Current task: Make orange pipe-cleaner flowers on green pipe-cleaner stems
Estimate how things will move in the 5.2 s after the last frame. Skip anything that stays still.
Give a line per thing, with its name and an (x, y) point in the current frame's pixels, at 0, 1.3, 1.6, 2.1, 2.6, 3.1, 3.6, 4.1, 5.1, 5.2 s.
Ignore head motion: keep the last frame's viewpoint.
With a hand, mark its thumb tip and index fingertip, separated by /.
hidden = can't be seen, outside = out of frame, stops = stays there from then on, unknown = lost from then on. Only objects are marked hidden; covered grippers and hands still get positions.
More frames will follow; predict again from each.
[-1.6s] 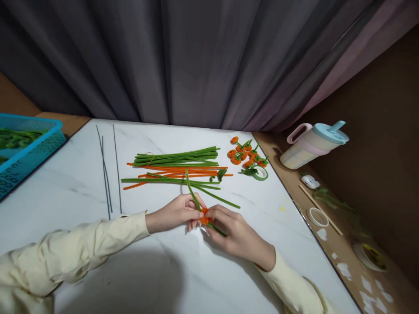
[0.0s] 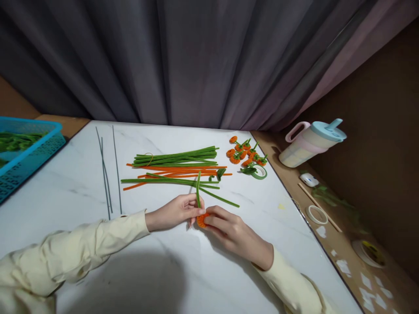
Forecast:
orange pipe-cleaner flower with long green stem: (202, 220) (206, 209) (205, 207) (205, 210) (204, 214) (210, 210) (204, 217) (204, 219) (209, 232) (209, 233)
left hand: (210, 209)/(202, 211) (207, 210)/(209, 205) (208, 208)/(205, 202) (209, 213)/(207, 207) (209, 211)/(210, 209) (178, 187)/(161, 192) (210, 223)/(211, 219) (212, 221)/(209, 217) (214, 234)/(214, 231) (215, 236)/(215, 233)
right hand: (206, 229)/(197, 227) (218, 215)/(214, 213) (219, 215)/(209, 211) (219, 219)/(206, 217) (222, 225)/(208, 224) (229, 219)/(214, 217) (223, 226)/(210, 228) (218, 224)/(206, 228) (216, 234)/(216, 243) (215, 235)/(216, 244)

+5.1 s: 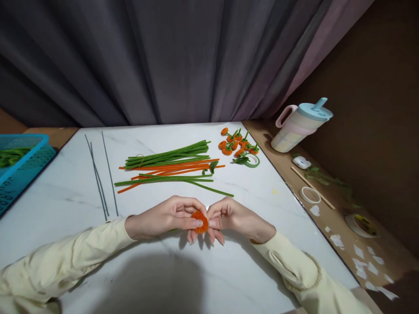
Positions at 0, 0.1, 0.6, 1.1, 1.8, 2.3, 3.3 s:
orange pipe-cleaner flower with long green stem: (200, 222) (200, 223) (198, 204) (199, 204) (188, 195) (186, 192) (192, 210)
left hand: (204, 224)/(205, 221) (205, 225)/(206, 222) (201, 202)/(203, 203) (199, 211)/(205, 202) (191, 184)/(192, 185) (191, 180)/(193, 185) (180, 208)/(192, 205)
right hand: (206, 223)/(208, 232) (205, 224)/(208, 233) (216, 214)/(198, 209) (218, 212)/(207, 214) (204, 192)/(201, 194) (207, 193)/(194, 195) (203, 196)/(191, 209)

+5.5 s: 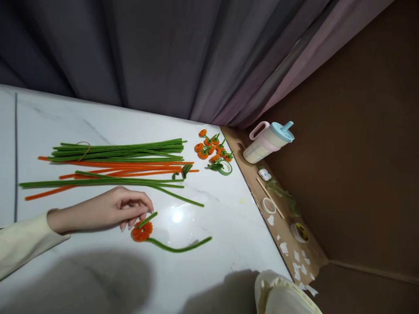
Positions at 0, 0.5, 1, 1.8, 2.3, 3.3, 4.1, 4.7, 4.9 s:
orange pipe-cleaner flower with long green stem: (141, 231) (141, 233) (139, 234) (143, 236) (143, 240) (145, 243) (146, 246) (149, 239) (149, 240)
left hand: (151, 212)/(152, 218) (150, 208)/(151, 215) (134, 238)/(149, 219) (142, 230)/(147, 227) (140, 236)/(146, 232) (143, 235)/(144, 237) (142, 236)/(136, 248) (140, 238)/(132, 249) (140, 238)/(132, 249)

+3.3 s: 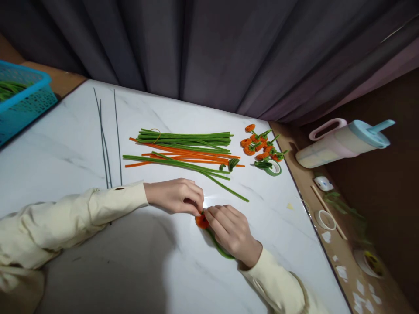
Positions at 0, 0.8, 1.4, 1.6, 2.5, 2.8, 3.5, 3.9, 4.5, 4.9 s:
orange pipe-cleaner flower with long green stem: (202, 221) (203, 223) (205, 219) (205, 219) (205, 221) (209, 219) (215, 202) (212, 196) (210, 204) (211, 205)
left hand: (200, 213)/(200, 216) (200, 214)/(195, 222) (200, 215)/(193, 222) (199, 215)/(193, 222) (200, 215)/(195, 222) (203, 218)/(206, 214) (216, 213)/(228, 201) (218, 205)/(222, 197) (218, 205)/(222, 199) (215, 207)/(223, 204)
right hand: (209, 219)/(204, 217) (209, 226)/(202, 224) (213, 226)/(206, 227) (215, 229)/(206, 231) (216, 217)/(206, 224) (217, 215)/(210, 219) (243, 216)/(243, 205) (223, 219)/(217, 216) (228, 215)/(218, 209) (228, 212)/(219, 208)

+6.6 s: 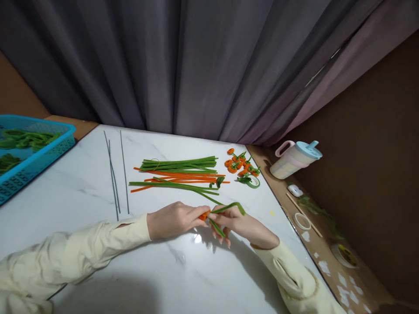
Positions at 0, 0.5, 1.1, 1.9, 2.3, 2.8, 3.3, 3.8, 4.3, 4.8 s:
orange pipe-cleaner flower with long green stem: (204, 215) (204, 219) (205, 217) (205, 215) (202, 215) (203, 215) (209, 214) (207, 214) (205, 214) (209, 207)
left hand: (206, 225)/(210, 214) (206, 227)/(207, 220) (208, 224)/(206, 217) (207, 220)/(203, 222) (206, 222)/(205, 224) (203, 222)/(209, 222) (196, 219)/(213, 212) (196, 217)/(216, 205) (203, 222)/(215, 206) (205, 216)/(217, 201)
right hand: (208, 213)/(212, 228) (214, 224)/(210, 229) (216, 218)/(210, 222) (221, 223)/(211, 227) (224, 229)/(211, 229) (215, 221)/(209, 226) (208, 216)/(213, 223) (217, 217)/(211, 221) (226, 227)/(212, 221) (219, 213)/(217, 214)

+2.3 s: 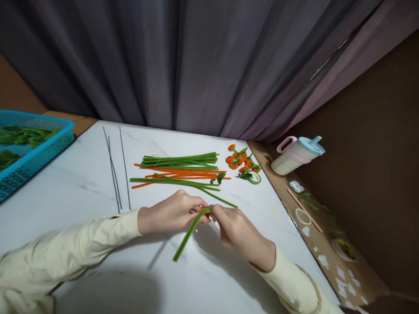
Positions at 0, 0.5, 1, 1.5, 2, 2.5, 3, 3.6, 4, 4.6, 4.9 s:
orange pipe-cleaner flower with long green stem: (204, 211) (204, 211) (211, 210) (209, 210) (206, 210) (210, 203) (208, 196) (209, 196) (211, 193) (210, 197) (208, 197)
left hand: (207, 218)/(206, 219) (205, 218)/(210, 218) (197, 215)/(214, 208) (197, 213)/(218, 201) (204, 218)/(216, 203) (206, 212)/(219, 197) (207, 206)/(213, 191) (199, 202)/(217, 186) (207, 198)/(219, 180) (206, 199)/(217, 188) (209, 197)/(215, 188)
right hand: (225, 225)/(212, 225) (216, 217)/(211, 222) (209, 212)/(214, 219) (218, 213)/(212, 216) (228, 223)/(213, 217) (221, 209)/(218, 210) (227, 204)/(214, 198) (214, 199)/(215, 199) (214, 195)/(215, 200) (212, 200)/(216, 203) (215, 199)/(212, 205)

